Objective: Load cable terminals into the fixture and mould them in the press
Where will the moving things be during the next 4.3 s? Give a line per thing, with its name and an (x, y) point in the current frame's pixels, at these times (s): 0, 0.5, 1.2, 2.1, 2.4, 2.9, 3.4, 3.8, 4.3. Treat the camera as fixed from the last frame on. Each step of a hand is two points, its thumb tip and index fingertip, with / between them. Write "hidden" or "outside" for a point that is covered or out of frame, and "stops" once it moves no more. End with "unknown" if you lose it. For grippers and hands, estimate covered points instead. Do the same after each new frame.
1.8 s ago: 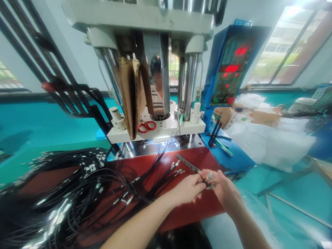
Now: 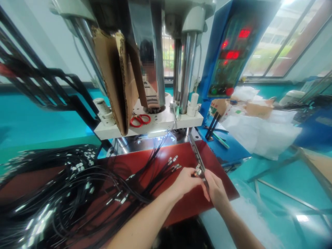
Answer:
left hand: (204, 181)/(202, 182) (198, 167)/(199, 173) (201, 179)/(198, 180) (194, 164)/(190, 166) (191, 161)/(189, 164) (194, 169)/(192, 170) (198, 170)/(197, 175) (197, 171)/(196, 176) (194, 166)/(190, 168)

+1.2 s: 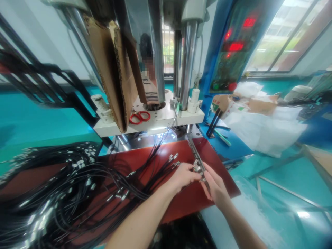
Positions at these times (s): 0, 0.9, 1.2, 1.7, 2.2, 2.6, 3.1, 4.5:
left hand: (201, 177)/(198, 178) (195, 161)/(191, 163) (191, 158)/(190, 161) (195, 166)/(192, 167) (198, 168)/(197, 172) (197, 168)/(196, 173) (195, 163)/(190, 165) (188, 153)/(192, 161)

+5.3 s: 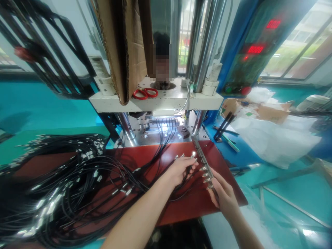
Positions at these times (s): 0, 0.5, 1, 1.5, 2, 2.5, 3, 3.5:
bunch of black cables with metal terminals: (181, 185) (180, 187) (179, 185) (178, 186) (175, 185) (177, 187) (175, 188) (172, 187)
left hand: (197, 160)/(195, 164) (198, 163)/(192, 167) (185, 147)/(187, 153) (194, 159)/(190, 165) (190, 160)/(185, 158) (191, 155)/(190, 163) (191, 157)/(189, 164) (180, 147)/(179, 145)
right hand: (212, 178)/(206, 168) (211, 178)/(204, 168) (212, 176)/(206, 168) (209, 178)/(205, 169) (210, 177)/(208, 169) (210, 179)/(206, 170) (209, 181)/(204, 172) (211, 186)/(209, 181)

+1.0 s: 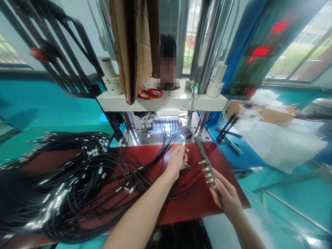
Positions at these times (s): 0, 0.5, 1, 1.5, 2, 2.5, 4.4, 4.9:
bunch of black cables with metal terminals: (182, 185) (180, 187) (177, 185) (179, 187) (177, 188) (174, 188) hidden hidden
long metal fixture bar: (167, 120) (167, 120) (167, 120) (167, 120) (167, 120) (167, 120) hidden (206, 137)
bunch of black cables with moulded ends: (162, 151) (162, 151) (162, 151) (162, 151) (162, 151) (162, 151) (168, 142) (202, 171)
left hand: (187, 148)/(190, 154) (196, 160)/(192, 166) (193, 161)/(188, 159) (193, 156)/(192, 164) (194, 158)/(191, 165) (183, 148)/(182, 146) (174, 139)/(174, 138) (191, 183)/(198, 173)
right hand: (215, 178)/(209, 169) (212, 180)/(207, 171) (213, 179)/(210, 170) (212, 181)/(209, 171) (211, 183)/(207, 173) (213, 188)/(211, 183) unknown

